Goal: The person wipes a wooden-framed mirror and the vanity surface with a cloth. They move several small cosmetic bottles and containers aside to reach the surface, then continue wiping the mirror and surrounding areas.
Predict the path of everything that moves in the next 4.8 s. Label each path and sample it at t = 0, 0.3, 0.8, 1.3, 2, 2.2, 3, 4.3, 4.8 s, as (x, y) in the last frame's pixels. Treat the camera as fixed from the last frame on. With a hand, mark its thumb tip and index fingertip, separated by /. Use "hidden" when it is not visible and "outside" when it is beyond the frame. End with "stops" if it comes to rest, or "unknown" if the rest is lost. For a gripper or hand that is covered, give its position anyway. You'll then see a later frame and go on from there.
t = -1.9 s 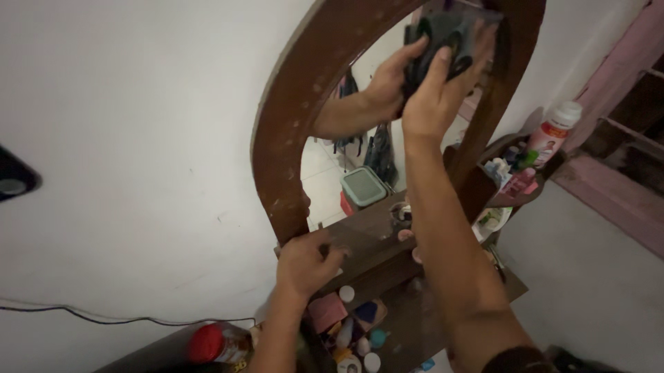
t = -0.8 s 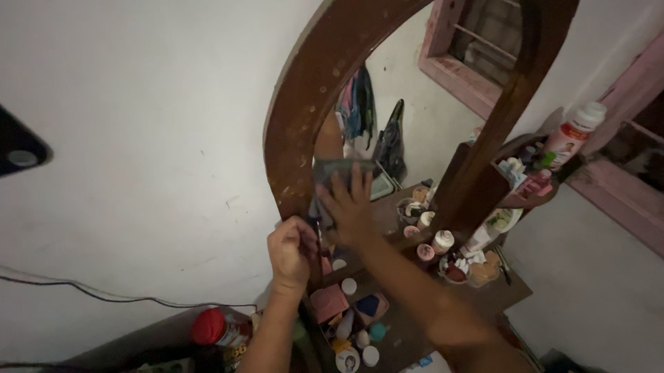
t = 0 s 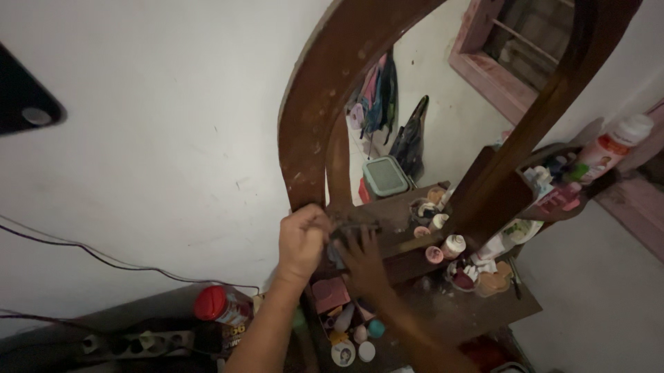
grey cleaning cloth: (353, 240) (349, 251) (401, 287) (376, 276) (372, 219) (391, 203) (359, 259) (402, 211) (386, 247)
left hand: (315, 227)/(325, 229) (335, 224)/(332, 231) (346, 229)/(345, 236) (347, 231)/(341, 236) (333, 226)/(346, 241) (336, 232)/(349, 238) (343, 237)/(349, 244) (345, 236)/(348, 241) (341, 241)/(346, 243)
right hand: (340, 272)/(337, 242) (343, 280)/(347, 253) (428, 282)/(404, 268) (391, 268)/(379, 266) (390, 215)/(374, 206) (390, 207)/(395, 203) (372, 240)/(359, 231) (385, 218)/(407, 212) (393, 245)/(387, 246)

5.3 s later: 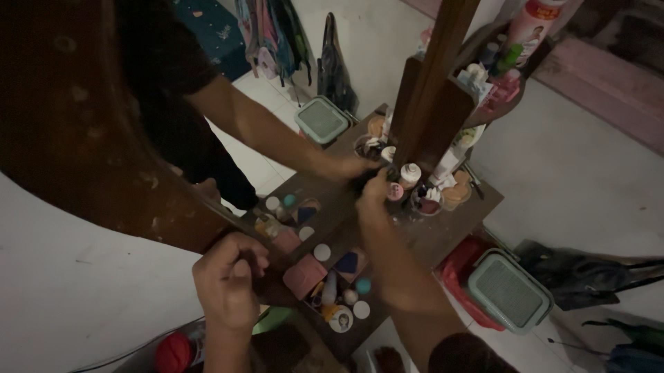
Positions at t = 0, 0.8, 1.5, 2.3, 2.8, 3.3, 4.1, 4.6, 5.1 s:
grey cleaning cloth: (378, 178) (382, 111) (355, 185) (390, 154) (397, 73) (303, 173) (360, 182) (386, 158) (413, 77)
left hand: (239, 256)/(261, 255) (251, 255)/(266, 252) (253, 253)/(266, 246) (251, 247)/(261, 236) (253, 247)/(265, 241) (252, 246)/(264, 240) (249, 246)/(267, 239) (251, 240)/(268, 242) (249, 246)/(264, 240)
right hand: (385, 168)/(376, 169) (373, 122)/(378, 126) (351, 188)/(353, 189) (399, 141)/(392, 144) (390, 79)/(390, 76) (278, 205)/(287, 168) (359, 180)/(357, 181) (399, 147)/(385, 144) (419, 70)/(412, 62)

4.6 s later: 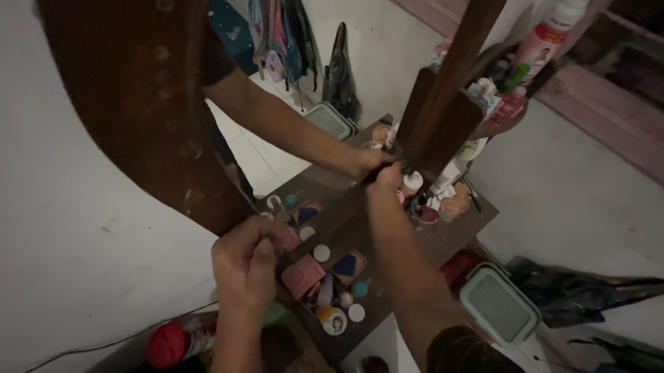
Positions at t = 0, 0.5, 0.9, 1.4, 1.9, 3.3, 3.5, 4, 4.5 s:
grey cleaning cloth: (388, 169) (421, 92) (386, 42) (325, 164) (382, 160) (327, 178) (352, 173) (388, 170) (413, 107)
left hand: (268, 234)/(280, 239) (265, 240)/(277, 236) (262, 242)/(276, 235) (263, 239)/(278, 236) (269, 234)/(282, 221) (274, 234)/(283, 234) (272, 235)/(284, 228) (271, 236)/(282, 235) (267, 233)/(277, 228)
right hand: (401, 159)/(387, 156) (428, 86)/(420, 78) (362, 71)/(410, 58) (301, 188)/(321, 153) (373, 162)/(392, 163) (308, 202)/(333, 170) (334, 193)/(349, 181) (395, 161)/(380, 161) (417, 102)/(413, 100)

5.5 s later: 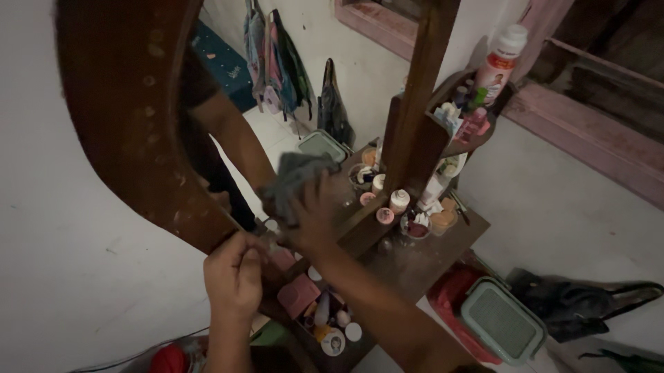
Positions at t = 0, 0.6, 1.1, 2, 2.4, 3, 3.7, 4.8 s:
grey cleaning cloth: (303, 184) (372, 190) (355, 142) (365, 169) (380, 178) (372, 68) (335, 165) (394, 117)
right hand: (275, 229)/(288, 190) (373, 188)/(371, 192) (339, 152)/(337, 152) (353, 176)/(372, 179) (385, 169)/(371, 173) (351, 88)/(380, 79) (318, 187)/(337, 164) (409, 110)/(395, 105)

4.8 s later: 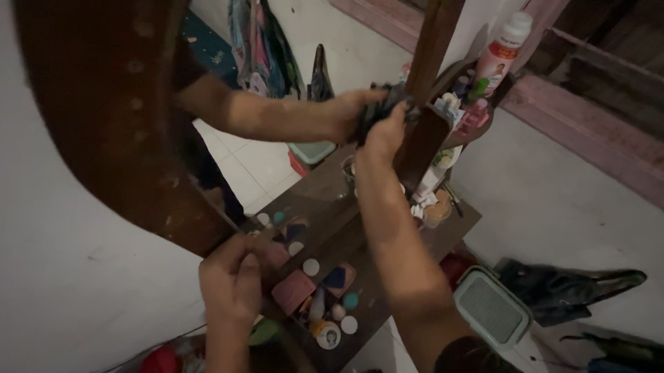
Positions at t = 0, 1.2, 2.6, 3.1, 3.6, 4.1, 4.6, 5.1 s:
grey cleaning cloth: (392, 110) (247, 69) (301, 245) (334, 222) (355, 190) (296, 234) (331, 227) (356, 199)
left hand: (253, 254)/(262, 253) (209, 258)/(246, 257) (240, 261)/(255, 267) (235, 253)/(257, 263) (234, 253)/(260, 259) (238, 258)/(258, 258) (236, 247)/(260, 260) (234, 254)/(255, 262)
right hand: (409, 103)/(393, 97) (208, 134)/(222, 69) (292, 258)/(272, 266) (333, 222)/(322, 221) (349, 192)/(340, 189) (282, 246)/(261, 266) (323, 228)/(308, 232) (369, 193)/(358, 183)

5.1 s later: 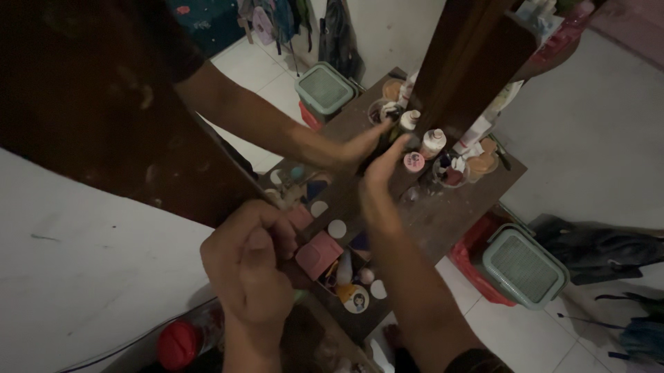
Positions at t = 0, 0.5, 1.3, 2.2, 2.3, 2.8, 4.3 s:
grey cleaning cloth: (392, 145) (403, 66) (431, 70) (355, 183) (341, 196) (323, 205) (417, 92)
left hand: (261, 227)/(288, 234) (258, 226)/(286, 237) (257, 241)/(291, 248) (264, 223)/(293, 226) (261, 216)/(291, 229) (265, 228)/(291, 229) (228, 224)/(278, 213)
right hand: (410, 137)/(394, 125) (384, 115)/(386, 82) (420, 81)/(448, 56) (354, 182)/(333, 179) (344, 194)/(317, 196) (320, 209)/(301, 226) (410, 101)/(415, 87)

